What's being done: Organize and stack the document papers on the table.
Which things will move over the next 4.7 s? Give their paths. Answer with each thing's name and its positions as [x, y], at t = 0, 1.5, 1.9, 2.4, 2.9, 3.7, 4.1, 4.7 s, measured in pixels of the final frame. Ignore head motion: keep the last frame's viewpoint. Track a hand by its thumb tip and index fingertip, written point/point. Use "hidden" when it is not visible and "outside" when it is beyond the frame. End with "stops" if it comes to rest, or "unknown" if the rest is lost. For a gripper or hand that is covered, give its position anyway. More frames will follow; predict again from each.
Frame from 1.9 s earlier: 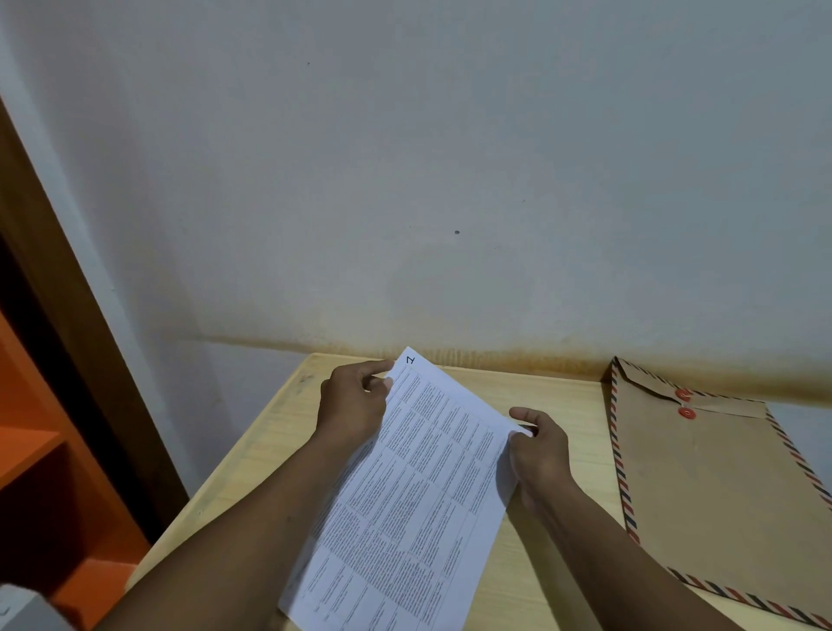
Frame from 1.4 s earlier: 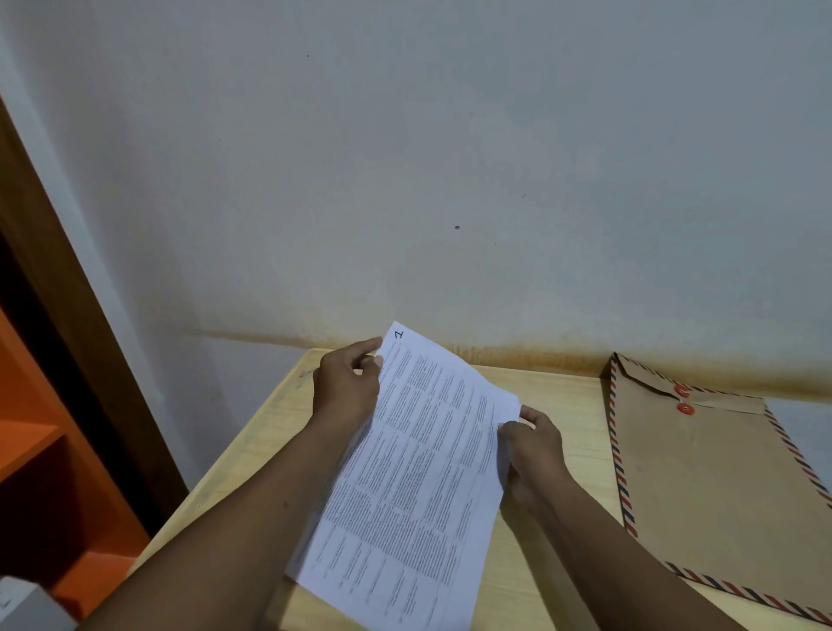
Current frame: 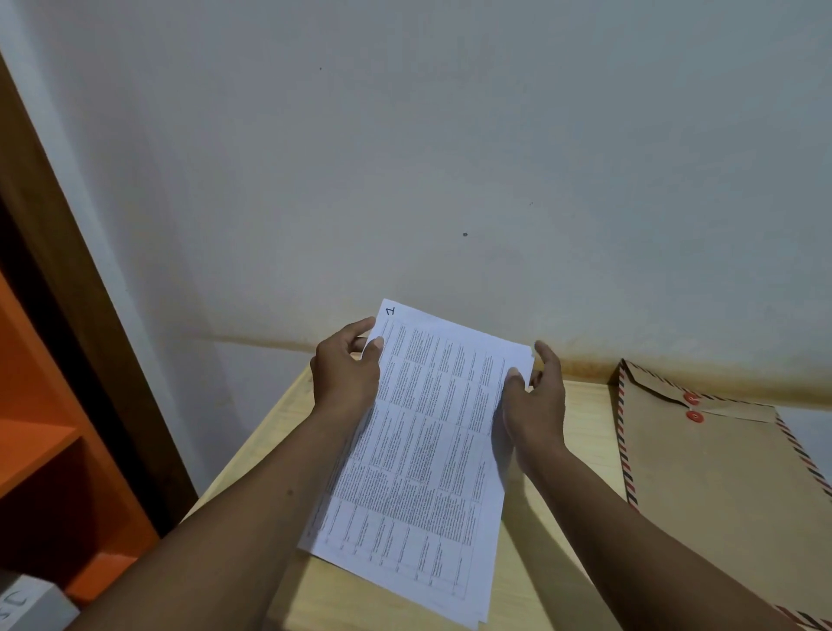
stack of white printed papers: [422, 453] [422, 458] [423, 455] [422, 459] [409, 476] [420, 500] [427, 506] [427, 507]
left hand: [375, 337]/[372, 317] [390, 338]/[391, 316] [387, 332]/[384, 309] [389, 341]/[384, 314] [400, 347]/[402, 321] [432, 383]/[443, 358] [446, 372]/[452, 358] [448, 374]/[452, 361]
right hand: [517, 369]/[533, 340] [513, 385]/[504, 362] [534, 385]/[521, 355] [532, 389]/[520, 359] [517, 387]/[507, 375] [490, 381]/[486, 374] [499, 380]/[490, 378] [499, 379]/[476, 360]

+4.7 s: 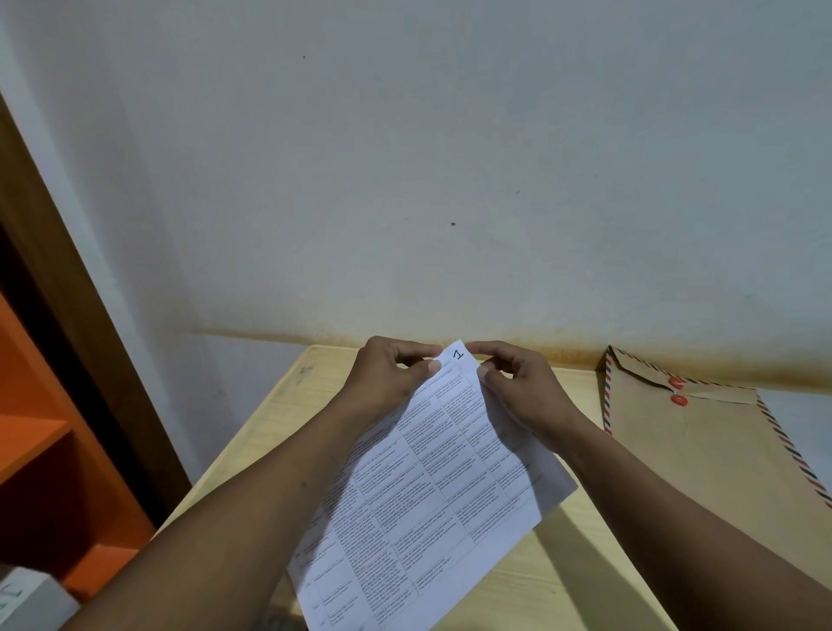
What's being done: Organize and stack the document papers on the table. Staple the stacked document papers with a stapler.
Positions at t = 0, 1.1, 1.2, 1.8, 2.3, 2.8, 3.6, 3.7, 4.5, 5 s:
stack of white printed papers: [416, 490] [412, 488] [415, 485] [411, 480] [404, 465] [405, 466] [453, 497] [462, 508] outside outside
left hand: [436, 361]/[440, 349] [430, 354]/[436, 346] [431, 350]/[436, 342] [419, 340]/[424, 330] [403, 331]/[406, 319] [404, 328]/[408, 317] [499, 373]/[508, 369] [516, 383]/[527, 380] [685, 507]/[701, 503] [695, 496]/[710, 489]
right hand: [486, 365]/[463, 346] [473, 356]/[465, 343] [473, 354]/[466, 342] [489, 352]/[483, 347] [516, 410]/[512, 389] [514, 417]/[503, 395] [553, 397]/[541, 389] [572, 412]/[560, 403] outside/[802, 597] [818, 550]/outside

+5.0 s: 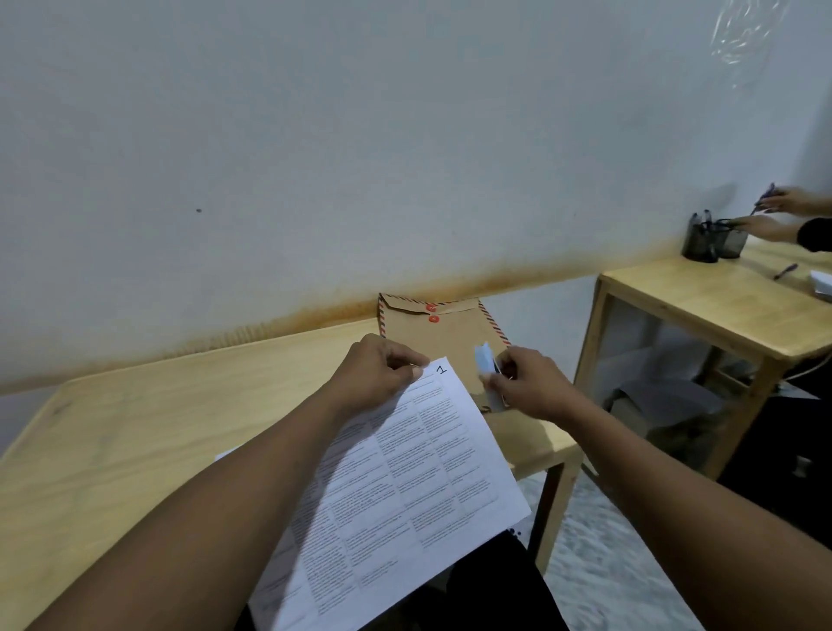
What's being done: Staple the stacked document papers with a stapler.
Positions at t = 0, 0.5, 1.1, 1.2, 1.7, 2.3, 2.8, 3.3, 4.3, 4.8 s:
stack of white printed papers: [364, 505] [366, 487] [367, 483] [366, 483] [349, 482] [342, 479] [328, 483] [292, 471] [251, 442] [262, 457]
small light blue stapler: [490, 376] [443, 341] [434, 339] [435, 339] [418, 339] [413, 338] [398, 332] [397, 332] [286, 348] [286, 353]
left hand: [418, 368]/[427, 360] [399, 355]/[407, 347] [396, 353]/[404, 346] [397, 356]/[405, 347] [389, 355]/[392, 347] [395, 354]/[389, 356] [382, 374]/[365, 376] [313, 352]/[318, 355] [182, 373]/[178, 391] [211, 385]/[201, 406]
right hand: [484, 372]/[497, 378] [434, 333]/[438, 345] [419, 338]/[423, 346] [420, 342]/[425, 346] [404, 344]/[407, 341] [397, 343]/[396, 343] [386, 330]/[386, 337] [384, 337]/[390, 339] [293, 363]/[283, 342] [295, 363]/[281, 346]

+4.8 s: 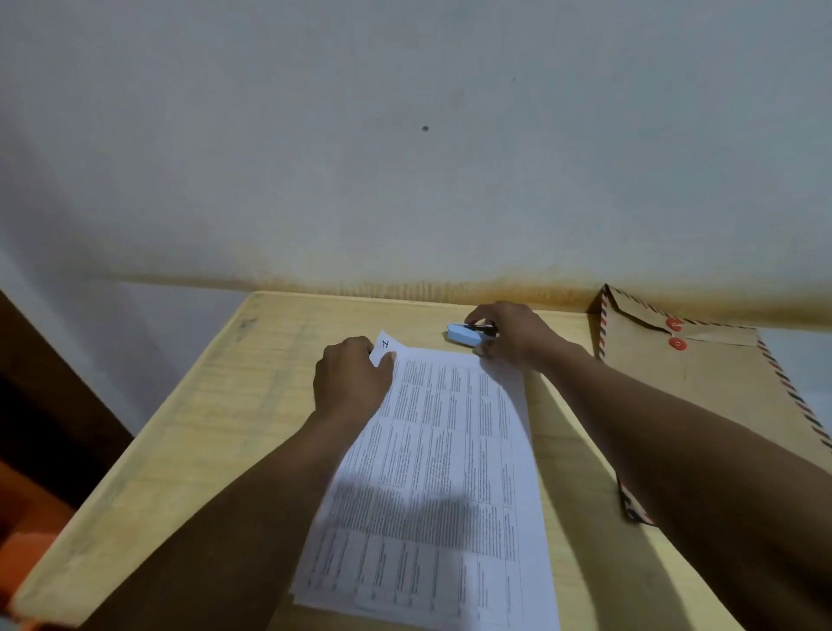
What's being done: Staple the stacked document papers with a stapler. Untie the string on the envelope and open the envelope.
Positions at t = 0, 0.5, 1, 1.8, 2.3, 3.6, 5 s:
brown string-tie envelope with striped border: [712, 414] [712, 414] [712, 414] [695, 519] [676, 516] [691, 520] [691, 520]
left hand: [387, 350]/[372, 371] [395, 350]/[377, 346] [614, 393]/[582, 377] [644, 437]/[615, 452] [629, 408]/[608, 376] [609, 398]/[598, 376] [608, 391]/[604, 368]
right hand: [480, 349]/[467, 322] [504, 333]/[499, 312] [731, 420]/[736, 405] [735, 463]/[743, 470] [683, 412]/[677, 412] [652, 347]/[658, 354] [682, 322]/[676, 339]

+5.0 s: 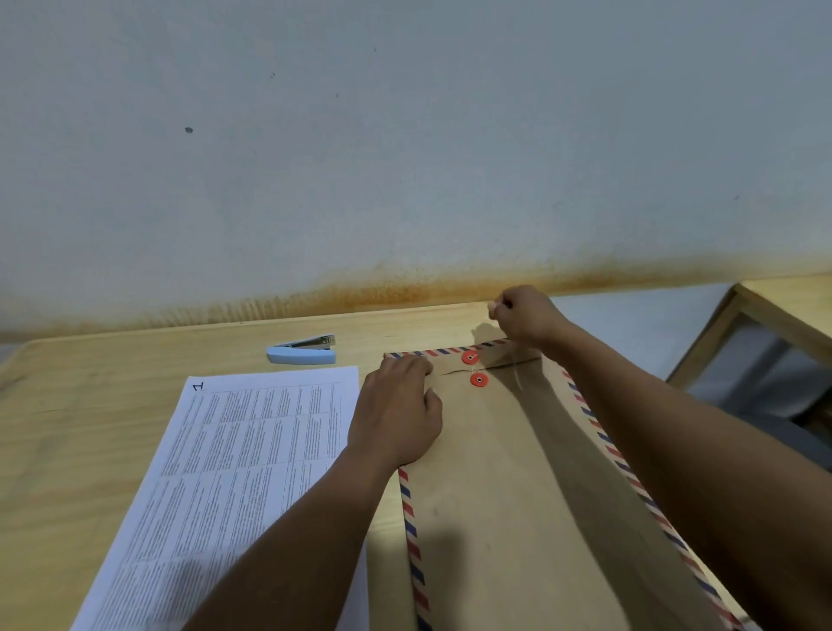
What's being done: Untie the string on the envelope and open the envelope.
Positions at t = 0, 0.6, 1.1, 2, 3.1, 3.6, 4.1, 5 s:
right hand: [494, 304]/[495, 320] [492, 341]/[491, 338] [479, 338]/[481, 339] [455, 359]/[458, 372] [509, 437]/[517, 451] [437, 303]/[439, 313] [525, 306]/[524, 321] [497, 247]/[489, 243]

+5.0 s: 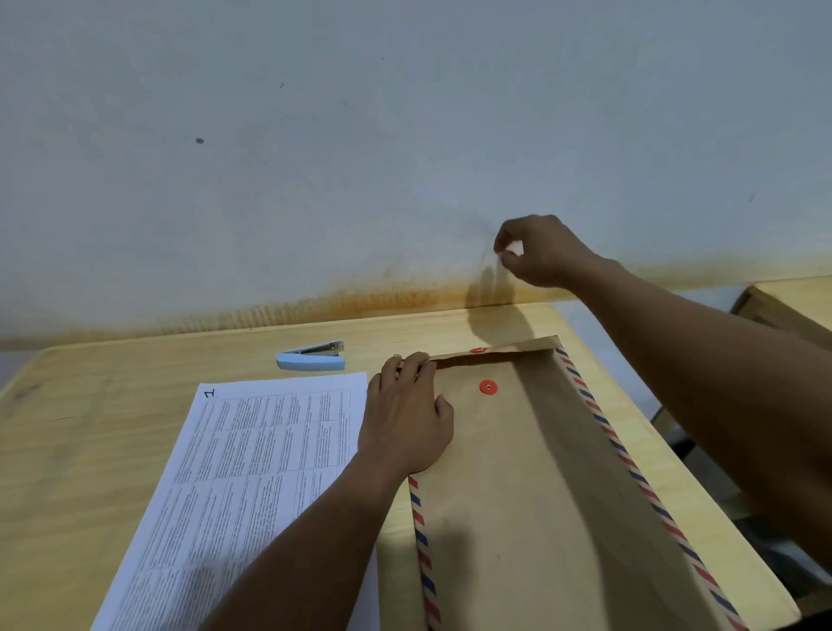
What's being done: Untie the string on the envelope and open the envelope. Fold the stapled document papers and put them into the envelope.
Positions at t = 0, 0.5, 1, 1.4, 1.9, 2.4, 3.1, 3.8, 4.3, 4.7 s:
stack of white printed papers: [256, 505] [256, 505] [256, 505] [256, 505] [256, 505] [256, 505] [256, 505] [278, 531] [256, 527] [279, 505]
brown string-tie envelope with striped border: [528, 492] [512, 501] [494, 436] [371, 447] [145, 496] [29, 530] outside outside outside outside
left hand: [443, 391]/[433, 357] [439, 388]/[432, 356] [501, 266]/[486, 230] [484, 278]/[414, 237] [345, 409]/[279, 374] [220, 496]/[201, 444] [104, 541]/[110, 536] [109, 554]/[69, 503] [107, 547]/[63, 494] [102, 557]/[53, 499]
right hand: [505, 252]/[497, 248] [501, 334]/[498, 336] [605, 237]/[592, 258] [524, 304]/[512, 305] [356, 413]/[340, 412] [277, 461]/[275, 466] [221, 519]/[219, 510] [291, 447]/[334, 403] [302, 472]/[345, 433] [344, 433]/[360, 425]

